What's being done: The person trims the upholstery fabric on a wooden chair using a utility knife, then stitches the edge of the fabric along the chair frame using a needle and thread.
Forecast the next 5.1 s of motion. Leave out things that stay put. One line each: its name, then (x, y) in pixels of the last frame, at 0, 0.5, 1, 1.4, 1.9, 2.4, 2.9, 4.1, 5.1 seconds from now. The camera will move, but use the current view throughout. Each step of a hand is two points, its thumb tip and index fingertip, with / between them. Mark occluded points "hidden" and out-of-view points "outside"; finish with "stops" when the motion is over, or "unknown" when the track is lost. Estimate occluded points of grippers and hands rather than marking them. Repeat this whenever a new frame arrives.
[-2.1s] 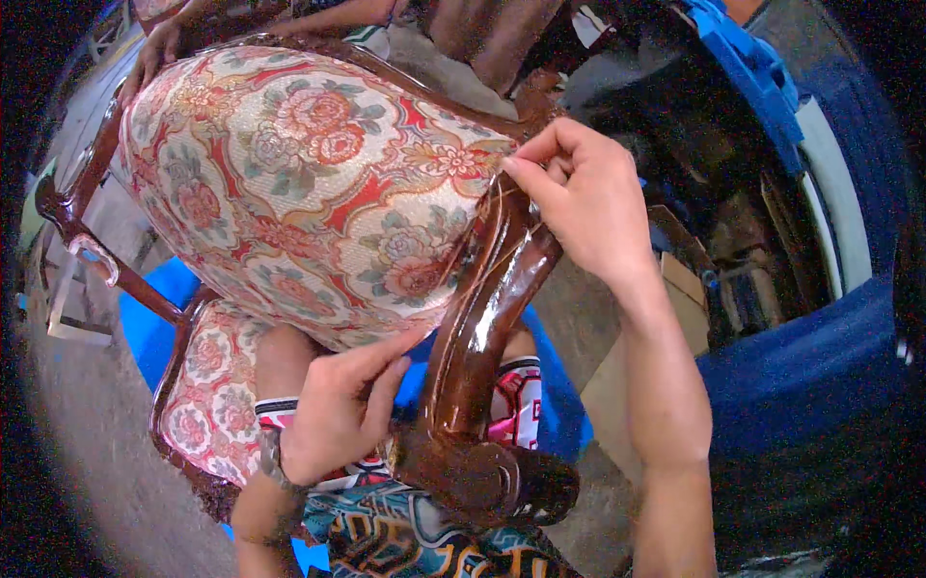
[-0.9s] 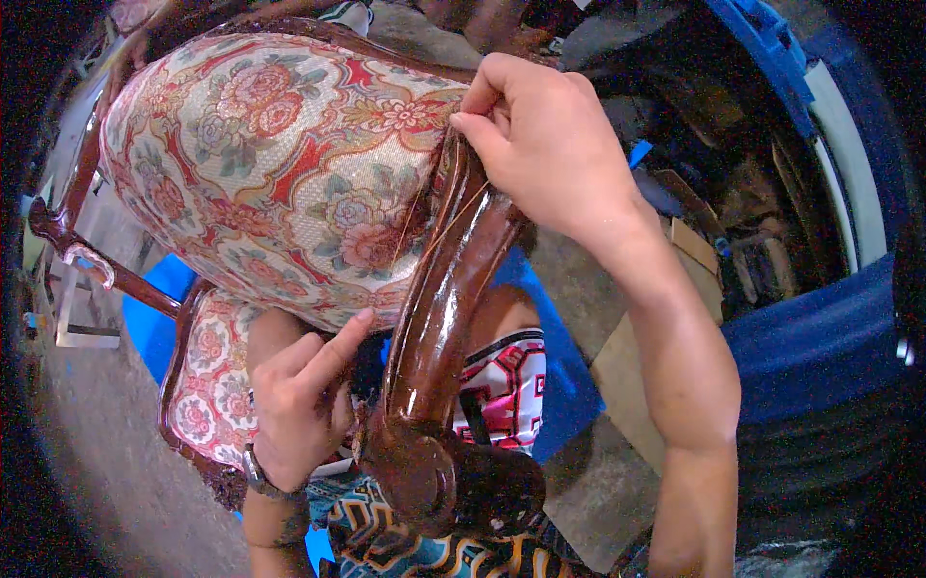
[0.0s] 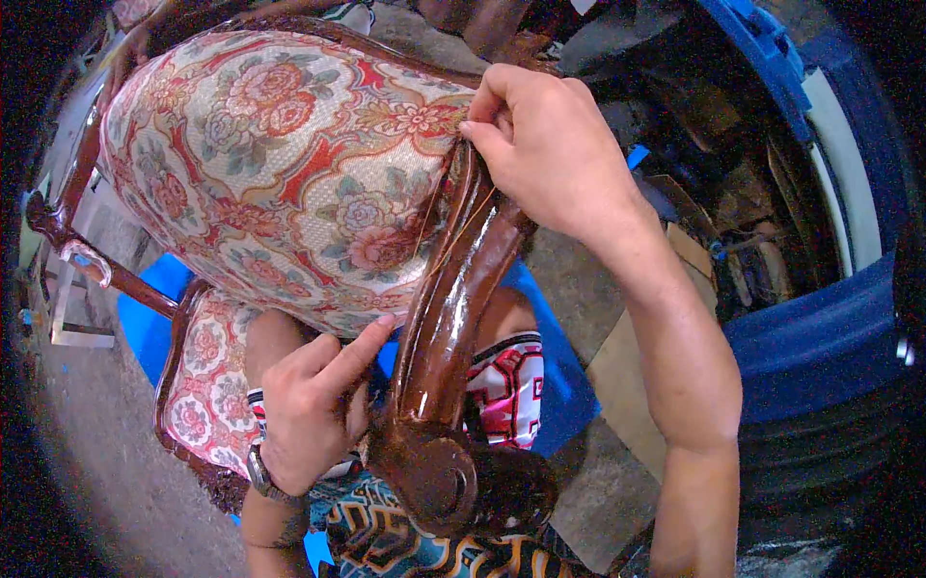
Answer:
curved needle with tan thread: (462, 130) (463, 130) (461, 135) (448, 144) (441, 130) (436, 138) (428, 135) (389, 408) (538, 299)
left hand: (356, 377)/(387, 313) (355, 372)/(384, 311) (353, 365)/(373, 307) (351, 352)/(366, 305) (311, 353)/(286, 286) (110, 282)/(97, 104) outside (409, 478)/(421, 445) (425, 256)/(451, 262)
right hand: (467, 124)/(488, 118) (471, 123)/(491, 123) (465, 130)/(487, 134) (448, 142)/(474, 144) (454, 131)/(469, 114) (440, 132)/(467, 126) (432, 129)/(453, 128) (422, 468)/(412, 441) (586, 295)/(558, 311)

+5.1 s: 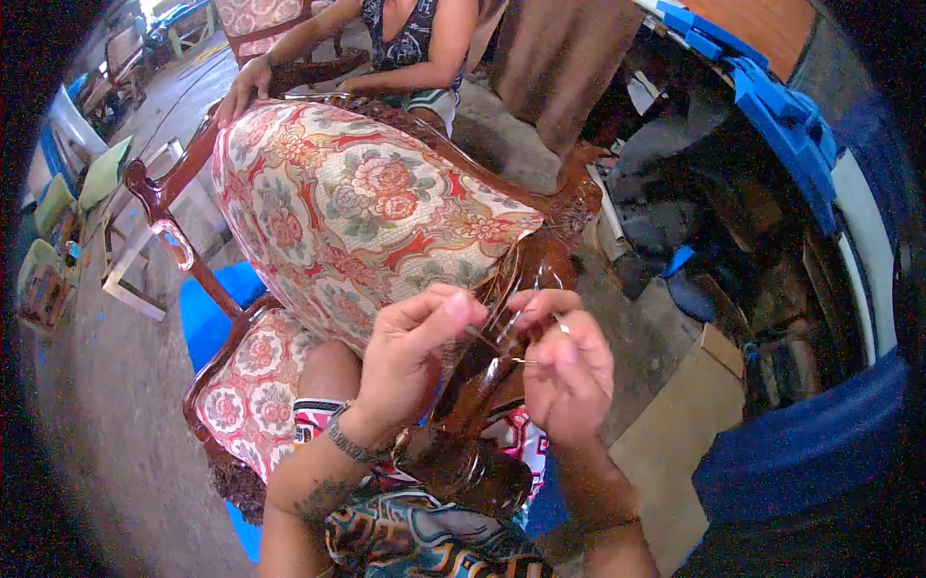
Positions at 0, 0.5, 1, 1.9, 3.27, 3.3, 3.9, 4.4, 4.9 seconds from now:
curved needle with tan thread: (532, 344) (780, 415) (643, 327) (520, 238) (503, 244) stops
left hand: (468, 308)/(484, 315) (470, 332)/(473, 291) (414, 406)/(449, 356) (421, 397)/(445, 353) (427, 391)/(445, 350) (426, 391)/(445, 350) (426, 388)/(442, 348) (424, 387)/(441, 347) (441, 307)/(471, 268)
right hand: (559, 342)/(542, 351) (788, 430)/(765, 450) (646, 326)/(633, 344) (529, 237)/(540, 242) (510, 237)/(521, 239) (509, 236)/(520, 238) (501, 242)/(510, 242) (503, 244)/(511, 242) (507, 247)/(513, 234)

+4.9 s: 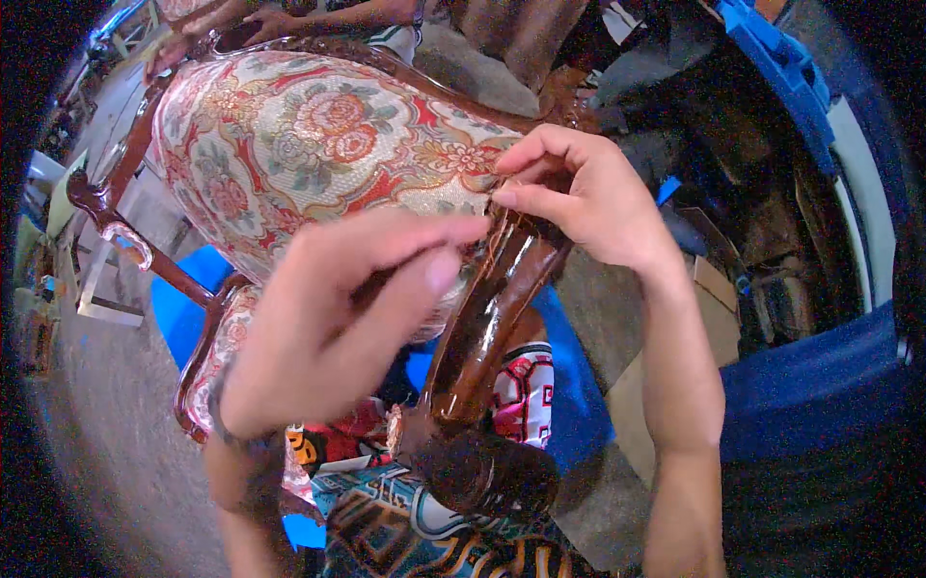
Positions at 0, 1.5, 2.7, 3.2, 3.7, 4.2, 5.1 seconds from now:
curved needle with tan thread: (493, 195) (545, 164) (667, 414) (620, 348) (572, 240) (509, 198) (508, 209)
left hand: (432, 284)/(467, 226) (466, 296)/(457, 288) (402, 348)/(418, 306) (403, 374)/(437, 338) (412, 372)/(445, 338) (431, 366)/(449, 326) (457, 358)/(473, 350)
right hand: (503, 191)/(507, 175) (537, 204)/(541, 176) (686, 419)/(651, 426) (635, 347)/(613, 363) (580, 245)/(562, 259) (519, 204)/(539, 209) (515, 206)/(530, 211)

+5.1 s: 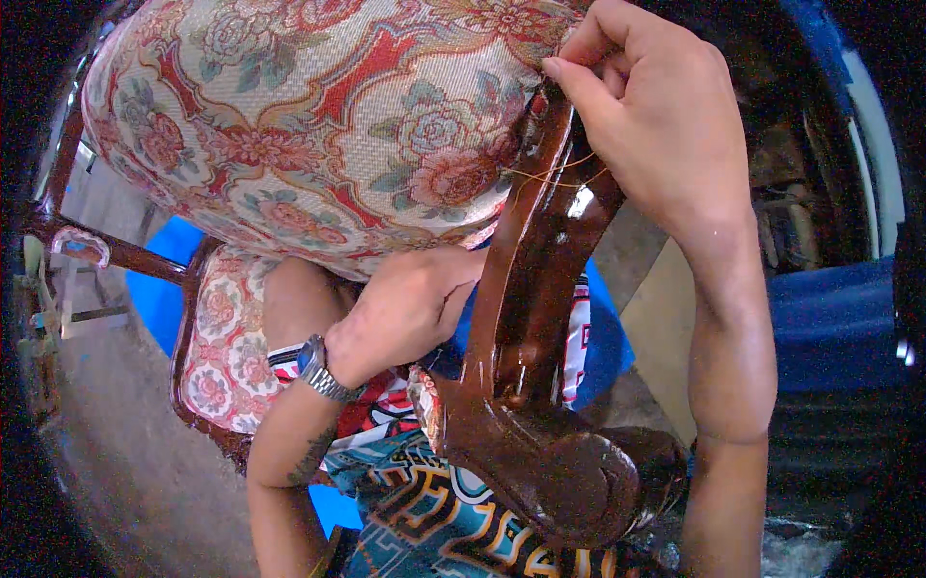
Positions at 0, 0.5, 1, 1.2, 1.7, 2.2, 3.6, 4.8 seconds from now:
curved needle with tan thread: (547, 68) (552, 76) (552, 67) (547, 63) (538, 82) (549, 80) (470, 53) (643, 42)
left hand: (474, 285)/(493, 271) (483, 290)/(501, 278) (474, 292)/(503, 270) (472, 291)/(501, 267) (460, 295)/(487, 268) (345, 309)/(363, 225) (454, 147)/(477, 120) (512, 26)/outside
right hand: (558, 62)/(579, 72) (565, 73)/(583, 78) (569, 67)/(590, 76) (560, 62)/(581, 71) (560, 85)/(584, 96) (557, 102)/(560, 68) (481, 49)/(508, 57) (645, 94)/(634, 83)

